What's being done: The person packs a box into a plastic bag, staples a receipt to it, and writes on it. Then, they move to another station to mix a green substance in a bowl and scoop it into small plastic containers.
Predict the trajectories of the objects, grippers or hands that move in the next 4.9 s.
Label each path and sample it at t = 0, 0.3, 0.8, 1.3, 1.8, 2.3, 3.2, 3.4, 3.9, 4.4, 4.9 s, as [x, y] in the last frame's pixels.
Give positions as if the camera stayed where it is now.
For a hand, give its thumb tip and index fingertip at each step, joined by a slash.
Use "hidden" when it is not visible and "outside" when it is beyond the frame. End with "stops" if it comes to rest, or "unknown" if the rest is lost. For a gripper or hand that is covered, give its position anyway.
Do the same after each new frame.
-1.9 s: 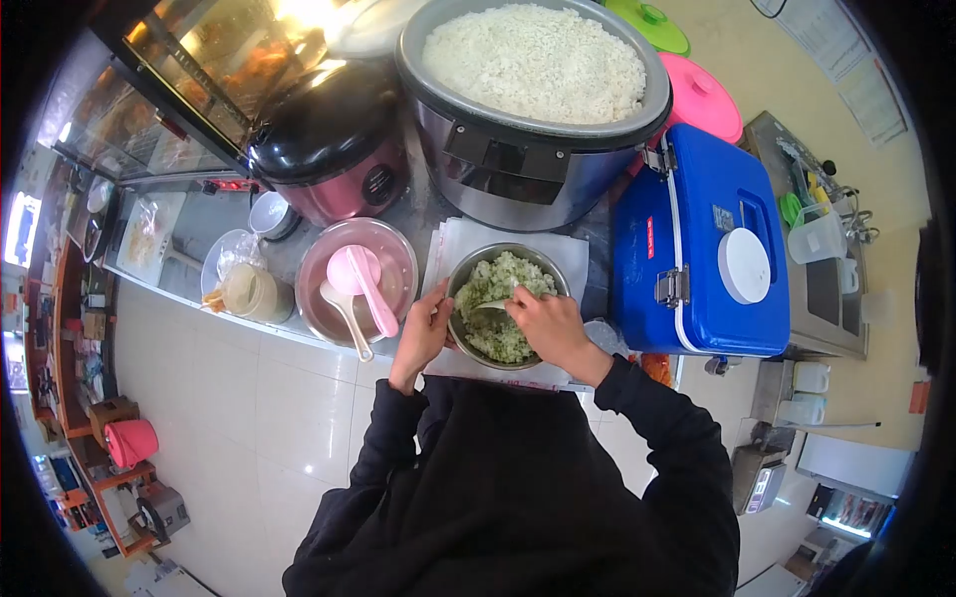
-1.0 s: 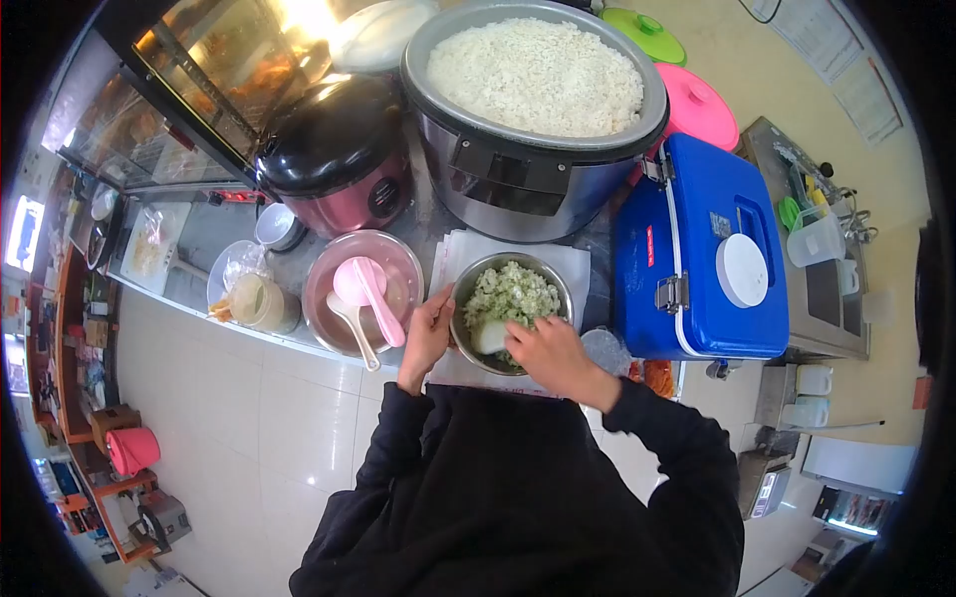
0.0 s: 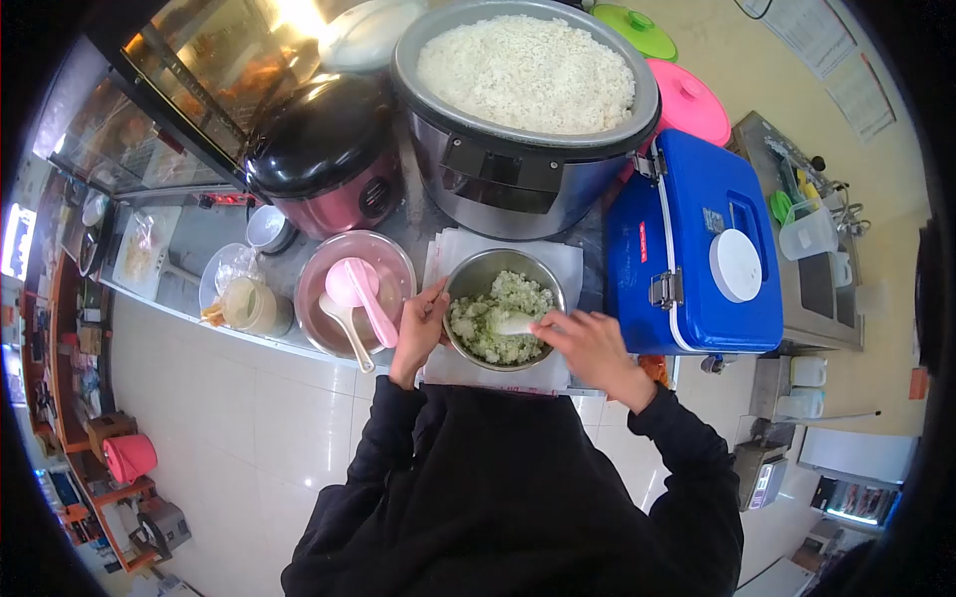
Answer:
white mixing paddle: [526, 325] [519, 319] [472, 307] [539, 331] [549, 339] [546, 337] [523, 313] [517, 263] [516, 323] [508, 298] [504, 282]
left hand: [446, 295]/[451, 277] [449, 317]/[443, 293] [447, 300]/[452, 281] [442, 307]/[444, 287] [446, 304]/[446, 282] [445, 308]/[442, 288] [444, 293]/[442, 274] [447, 314]/[448, 299] [443, 267]/[450, 259] [444, 321]/[435, 293] [465, 269]/[476, 257]
right hand: [560, 342]/[546, 330] [534, 328]/[531, 326] [494, 300]/[492, 300] [580, 335]/[559, 331] [594, 336]/[574, 338] [577, 333]/[560, 335] [565, 318]/[549, 318] [544, 262]/[531, 260] [551, 339]/[533, 332] [527, 313]/[524, 310] [522, 276]/[504, 280]

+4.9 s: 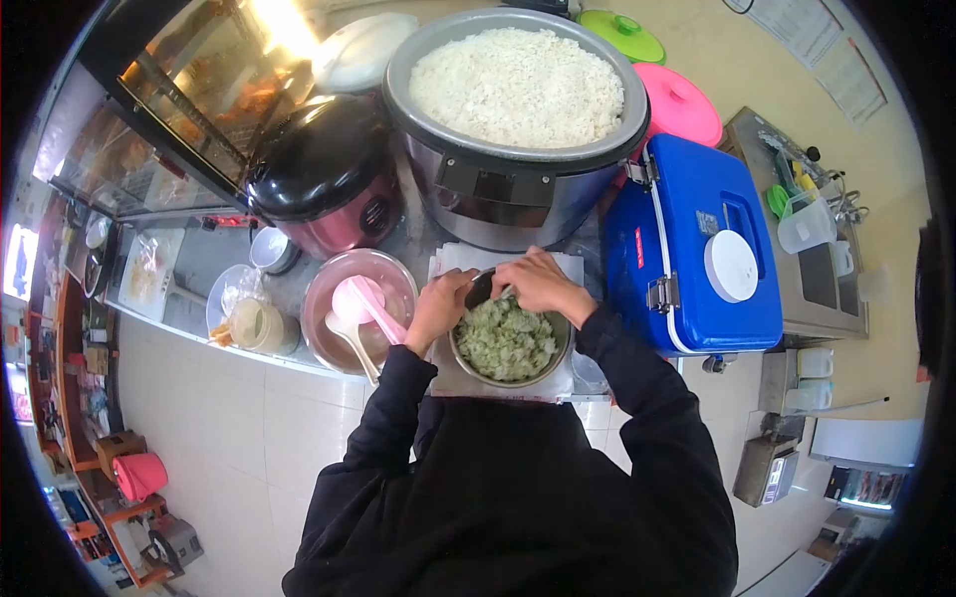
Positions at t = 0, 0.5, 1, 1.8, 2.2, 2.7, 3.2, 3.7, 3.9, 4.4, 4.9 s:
white mixing paddle: [505, 294] [543, 323] [535, 313] [531, 307] [529, 300] [535, 329] [521, 333] [527, 291] [497, 304] [546, 325] [545, 329]
left hand: [465, 283]/[476, 271] [468, 279]/[467, 267] [456, 327]/[452, 304] [467, 351]/[451, 329] [462, 343]/[454, 318] [473, 289]/[482, 274] [456, 341]/[450, 313] [462, 328]/[462, 308] [469, 305]/[475, 288] [463, 294]/[468, 280] [461, 331]/[459, 307]
right hand: [521, 287]/[504, 292] [589, 342]/[564, 331] [573, 328]/[551, 321] [553, 327]/[538, 312] [561, 317]/[544, 305] [566, 349]/[550, 338] [540, 350]/[532, 344] [566, 296]/[548, 293] [507, 292]/[501, 297] [583, 347]/[563, 333] [578, 336]/[557, 330]

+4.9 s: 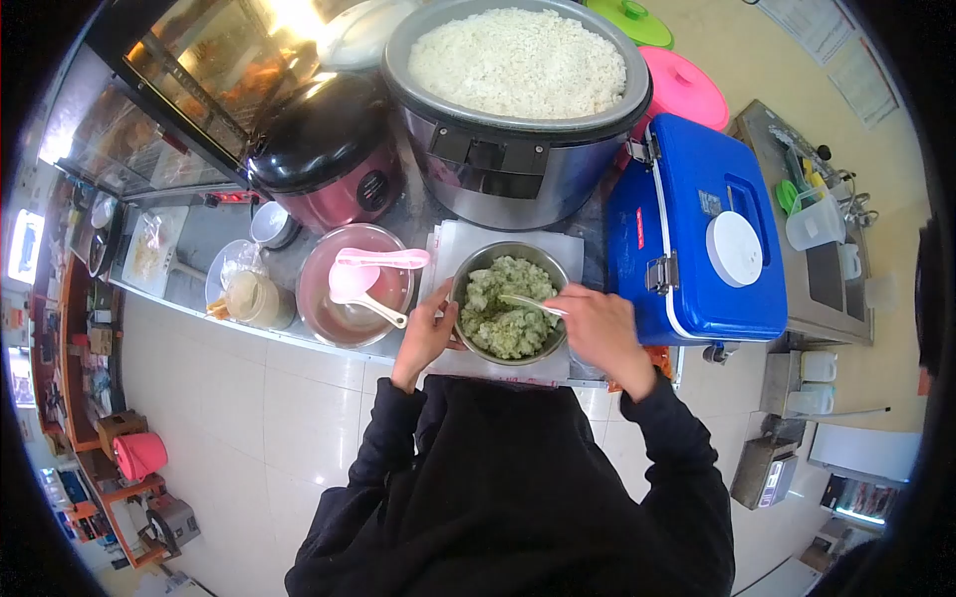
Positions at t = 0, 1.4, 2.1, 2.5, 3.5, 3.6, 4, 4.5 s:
steel bowl of green rice: [511, 301] [716, 136] [348, 339] [260, 386] [328, 290] [328, 284] [325, 292] [322, 303]
white mixing paddle: [539, 306] [757, 172] [355, 338] [258, 387] hidden hidden hidden hidden
empty steel bowl: [356, 285] [356, 285] [356, 285] [360, 286] [322, 258] [334, 255] [278, 258] [191, 238]
white rice paddle with handle hole: [367, 303] hidden hidden [388, 304] [351, 260] [359, 259] [303, 263] [202, 235]
left hand: [455, 307]/[454, 282] [686, 129]/[694, 113] [295, 379]/[289, 345] [228, 418]/[225, 392] [311, 324]/[305, 303] [307, 327]/[302, 309] [327, 321]/[311, 308] [306, 339]/[292, 328]
right hand: [573, 314]/[551, 307] [805, 218]/[800, 192] [517, 293]/[518, 227] [410, 300]/[417, 277] [404, 264]/[415, 240] [416, 262]/[427, 238] [355, 250]/[367, 226] [213, 227]/[222, 212]

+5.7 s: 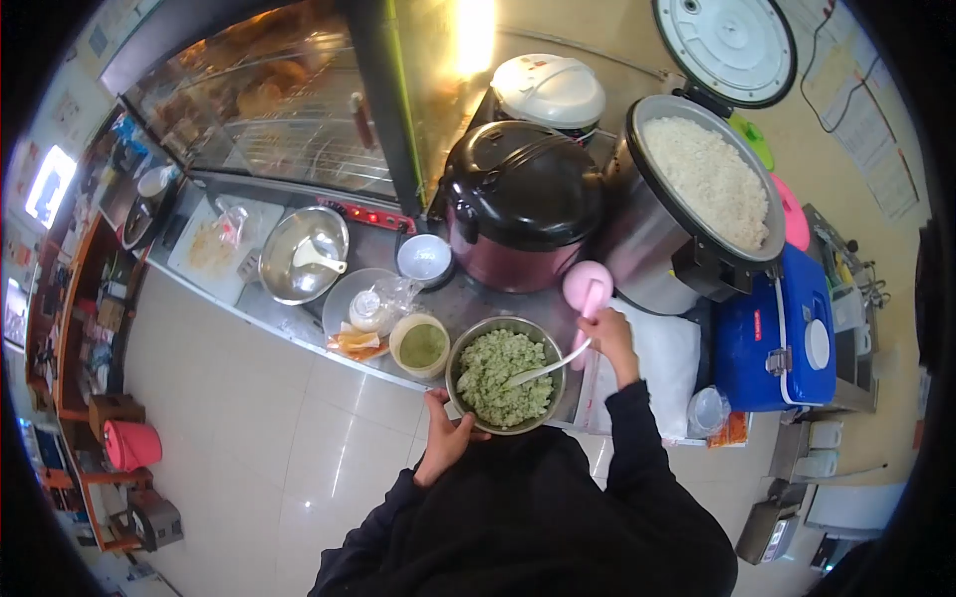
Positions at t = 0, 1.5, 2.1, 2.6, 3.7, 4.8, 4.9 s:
steel bowl of green rice: [506, 375] [520, 348] stops
white mixing paddle: [550, 367] [550, 367] [550, 367] [531, 340] [515, 379] [543, 374] [560, 355]
pink plastic rice scoop: [587, 298] [328, 250] stops
small plastic-lined cup: [708, 410] [708, 410] [670, 420] [472, 462] [478, 431] [511, 374] [511, 375]
left hand: [471, 414]/[450, 393] [500, 402]/[482, 403] [657, 455]/[650, 393] [493, 473]/[464, 426] [470, 433]/[473, 393] [540, 393]/[478, 358] [537, 395]/[476, 361]
right hand: [579, 319]/[592, 323] [726, 359]/[722, 342] [654, 442]/[668, 399] [544, 322]/[538, 325] [531, 385]/[528, 379] [586, 404]/[561, 374] [599, 386]/[578, 355]

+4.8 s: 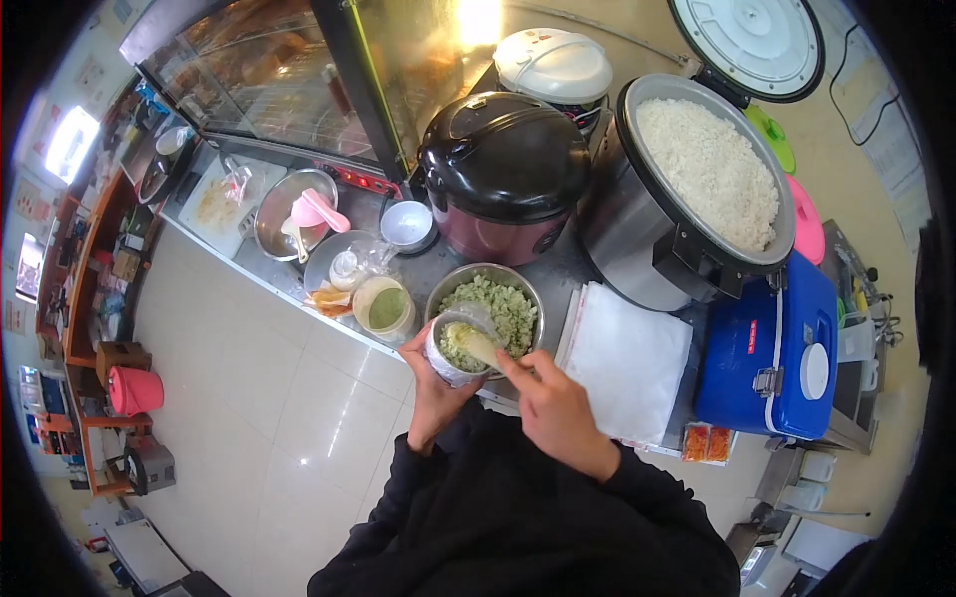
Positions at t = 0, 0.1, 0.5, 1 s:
white mixing paddle: [484, 349] [501, 332] [488, 339] [499, 328]
small plastic-lined cup: [460, 346] [461, 348] [443, 363] [406, 381]
left hand: [490, 370]/[430, 326] [488, 372]/[428, 328] [475, 401]/[420, 334] [403, 410]/[409, 364]
right hand: [529, 389]/[501, 353] [541, 372]/[518, 335] [535, 361]/[513, 337] [514, 351]/[513, 339]

